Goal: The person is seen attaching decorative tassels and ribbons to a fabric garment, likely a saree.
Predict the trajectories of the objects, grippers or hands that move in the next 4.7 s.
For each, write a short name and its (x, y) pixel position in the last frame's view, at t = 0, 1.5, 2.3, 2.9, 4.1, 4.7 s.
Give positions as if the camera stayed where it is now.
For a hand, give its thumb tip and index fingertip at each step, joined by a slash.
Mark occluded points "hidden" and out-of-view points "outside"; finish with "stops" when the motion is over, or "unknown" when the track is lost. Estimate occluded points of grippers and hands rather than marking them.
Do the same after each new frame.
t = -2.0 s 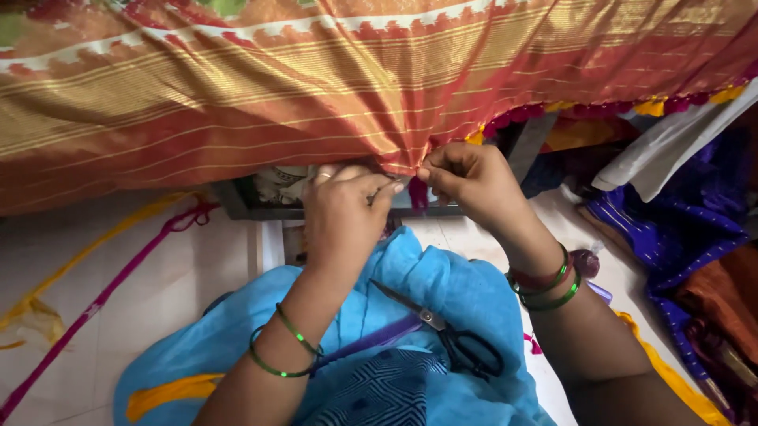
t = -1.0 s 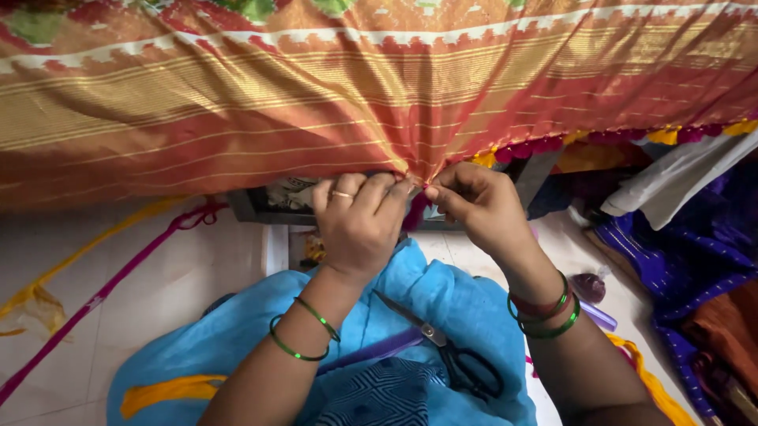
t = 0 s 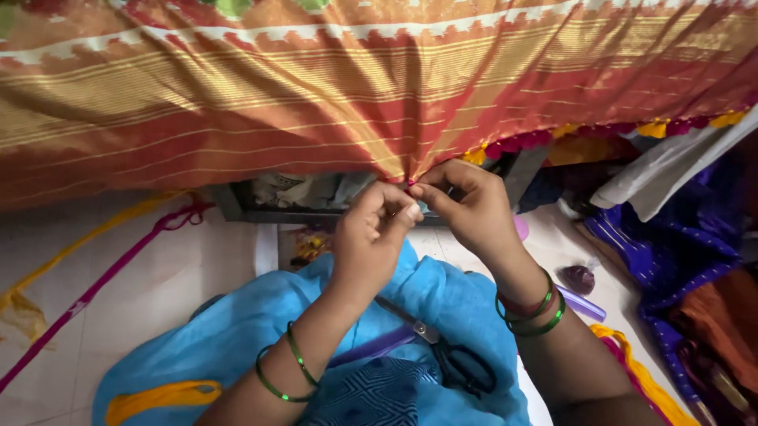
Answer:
magenta tassel thread bundle: (410, 189) hidden (420, 201) (423, 211) (410, 214) (407, 226)
left hand: (414, 208)/(411, 208) (411, 204)/(407, 200) (429, 226)/(426, 217) (411, 202)/(426, 181) (434, 206)/(433, 197) (403, 203)/(409, 200)
right hand: (419, 190)/(422, 187) (422, 204)/(413, 190) (438, 199)/(442, 197) (444, 210)/(447, 202) (457, 201)/(451, 192) (425, 207)/(415, 193)

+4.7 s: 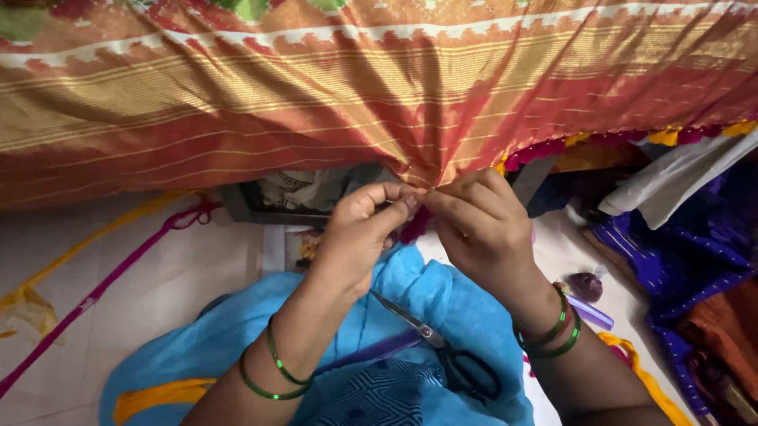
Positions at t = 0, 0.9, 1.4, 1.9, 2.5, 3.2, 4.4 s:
orange and gold saree: (385, 92) (400, 85) (390, 88) (392, 85) (427, 66) (368, 64) (384, 62)
magenta tassel thread bundle: (416, 222) (431, 218) (424, 221) (418, 196) (413, 182) (407, 166) (418, 176)
black-handled scissors: (441, 344) (441, 344) (441, 344) (441, 344) (498, 375) (500, 257) (565, 217)
left hand: (412, 200)/(418, 197) (429, 197)/(420, 195) (404, 183)/(399, 183) (427, 217)/(426, 216) (416, 163)/(412, 160) (391, 168)/(387, 176) (429, 148)/(432, 141)
right hand: (434, 204)/(426, 189) (463, 198)/(465, 195) (461, 193)/(469, 196) (442, 255)/(441, 249) (515, 417)/(513, 389) (525, 299)/(531, 296) (584, 258)/(590, 244)

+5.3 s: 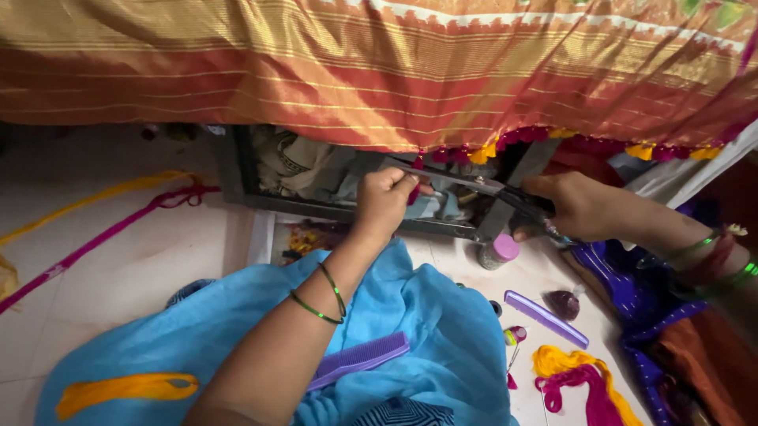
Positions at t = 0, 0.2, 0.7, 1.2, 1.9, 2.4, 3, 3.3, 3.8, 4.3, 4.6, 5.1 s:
orange and gold saree: (385, 65) (385, 65) (385, 65) (385, 65) (397, 77) (401, 68) (379, 71) (375, 70) (365, 72) (361, 74) (361, 74) (360, 67)
magenta tassel thread bundle: (415, 192) (411, 193) (371, 211) (352, 230) (382, 224) (410, 219) (428, 204) (424, 204) (399, 209) (402, 210) (402, 208) (397, 218)
black-handled scissors: (500, 191) (506, 191) (432, 370) (436, 367) (442, 362) stops
left hand: (415, 176)/(424, 181) (412, 174)/(420, 179) (363, 189)/(375, 188) (341, 222)/(345, 212) (432, 160)/(440, 170) (411, 159)/(415, 156) (417, 181)/(421, 172) (417, 178)/(419, 167) (405, 164)/(419, 184) (410, 163)/(421, 182) (409, 162)/(418, 181) (407, 165)/(420, 190)
right hand: (512, 239)/(517, 204) (527, 234)/(526, 209) (464, 364)/(451, 352) (373, 225)/(367, 221) (424, 239)/(426, 232) (430, 192)/(427, 198) (440, 192)/(432, 190) (440, 190)/(434, 187) (416, 189)/(412, 186) (420, 196)/(418, 191) (421, 194)/(414, 191) (422, 189)/(427, 186)

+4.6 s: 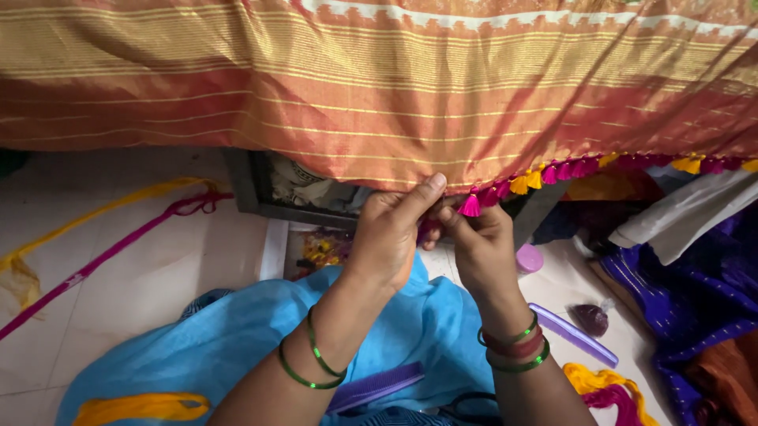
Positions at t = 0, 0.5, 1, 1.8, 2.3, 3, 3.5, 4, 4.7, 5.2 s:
orange and gold saree: (385, 89) (385, 85) (401, 77) (422, 88) (416, 87) (404, 95) (395, 97) (384, 101) (442, 187) (400, 165)
magenta tassel thread bundle: (425, 227) (420, 240) (439, 223) (455, 219) (452, 206) (444, 204) (424, 208) (415, 208) (431, 210) (438, 212)
purple comb: (370, 388) (370, 388) (370, 388) (370, 388) (370, 388) (370, 388) (370, 388) (370, 388) (370, 388) (356, 325)
thin metal crochet hook: hidden hidden hidden (479, 180) (496, 165) hidden hidden hidden hidden hidden
left hand: (434, 179)/(444, 200) (431, 181)/(445, 209) (440, 190)/(454, 198) (455, 183)/(467, 202) (442, 178)/(457, 193) (431, 198)/(438, 194) (424, 204)/(438, 206) (412, 206)/(423, 216) (438, 191)/(430, 194) (448, 194)/(445, 181)
right hand: (445, 211)/(438, 207) (448, 209)/(454, 205) (473, 200)/(471, 186) (501, 162)/(505, 166) (502, 153)/(501, 159) (536, 179)/(530, 178) (463, 241)/(444, 221) (439, 193)/(417, 194) (435, 262)/(423, 265) (413, 330)/(402, 316)

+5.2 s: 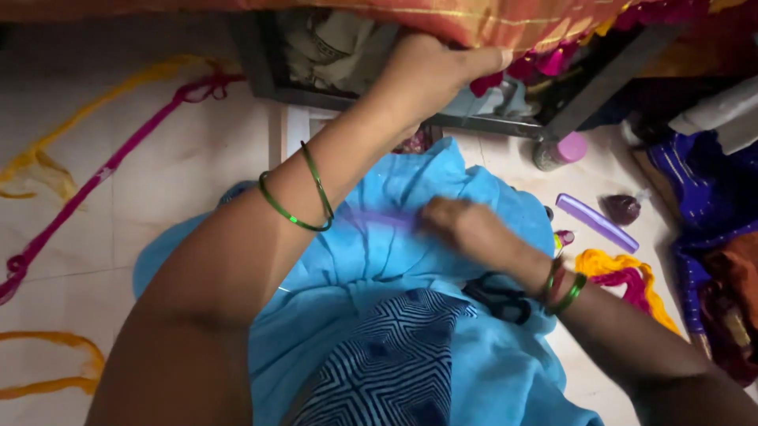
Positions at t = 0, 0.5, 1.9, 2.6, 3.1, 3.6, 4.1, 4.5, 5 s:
orange and gold saree: (438, 17) outside outside outside outside outside outside outside outside
magenta tassel thread bundle: (486, 83) (483, 69) (479, 76) hidden hidden (474, 106) (473, 102) (476, 89) (491, 99)
purple comb: (385, 221) (462, 221) (423, 245) stops
left hand: (505, 55)/(498, 39) (497, 42)/(500, 34) (471, 78)/(473, 85) (470, 85)/(471, 87) (474, 85)/(477, 88) (481, 91)/(486, 87) (484, 88)/(483, 83) (469, 67)/(474, 69) (487, 74)/(494, 85)
right hand: (439, 227)/(427, 213) (478, 245)/(465, 203) (511, 69)/(485, 54) (491, 78)/(476, 66) (480, 88)/(451, 91) outside outside (526, 133)/(522, 137) (569, 120)/(563, 90)

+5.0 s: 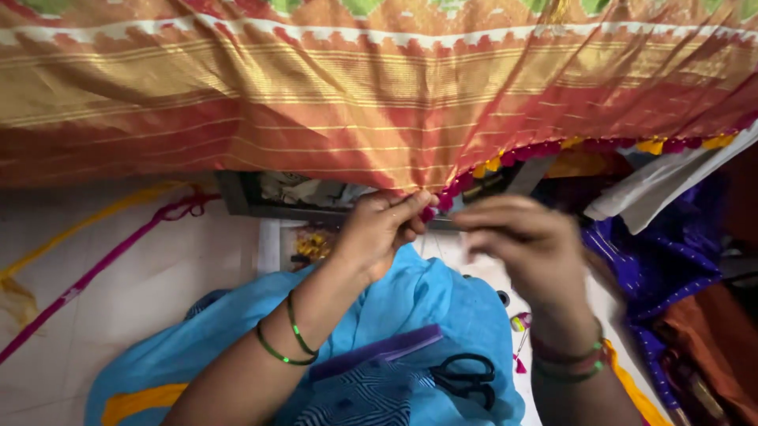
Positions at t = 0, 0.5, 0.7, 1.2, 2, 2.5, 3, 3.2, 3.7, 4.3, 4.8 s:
orange and gold saree: (377, 95) (371, 96) (366, 95) (368, 95) (350, 68) (362, 74) (376, 75) (375, 73) (384, 81) (391, 79) (406, 86)
magenta tassel thread bundle: (428, 214) (425, 209) (424, 208) (421, 216) (411, 196) (405, 185) (395, 184) (390, 184) (420, 186) (396, 186) (418, 189)
left hand: (422, 196)/(429, 204) (420, 191)/(430, 200) (419, 191)/(429, 198) (429, 203)/(432, 182) (409, 185)/(414, 175) (414, 185)/(416, 186) (416, 190)/(414, 184) (405, 181)/(403, 178) (416, 195)/(420, 189) (418, 187)/(411, 182) (435, 190)/(433, 188)
right hand: (478, 237)/(469, 217) (414, 254)/(428, 218) (426, 245)/(427, 231) (459, 211)/(444, 201) (402, 174)/(389, 162) (421, 153)/(411, 149) (438, 193)/(423, 184) (408, 166)/(406, 157) (441, 189)/(434, 173) (409, 175)/(404, 167) (450, 176)/(449, 169)

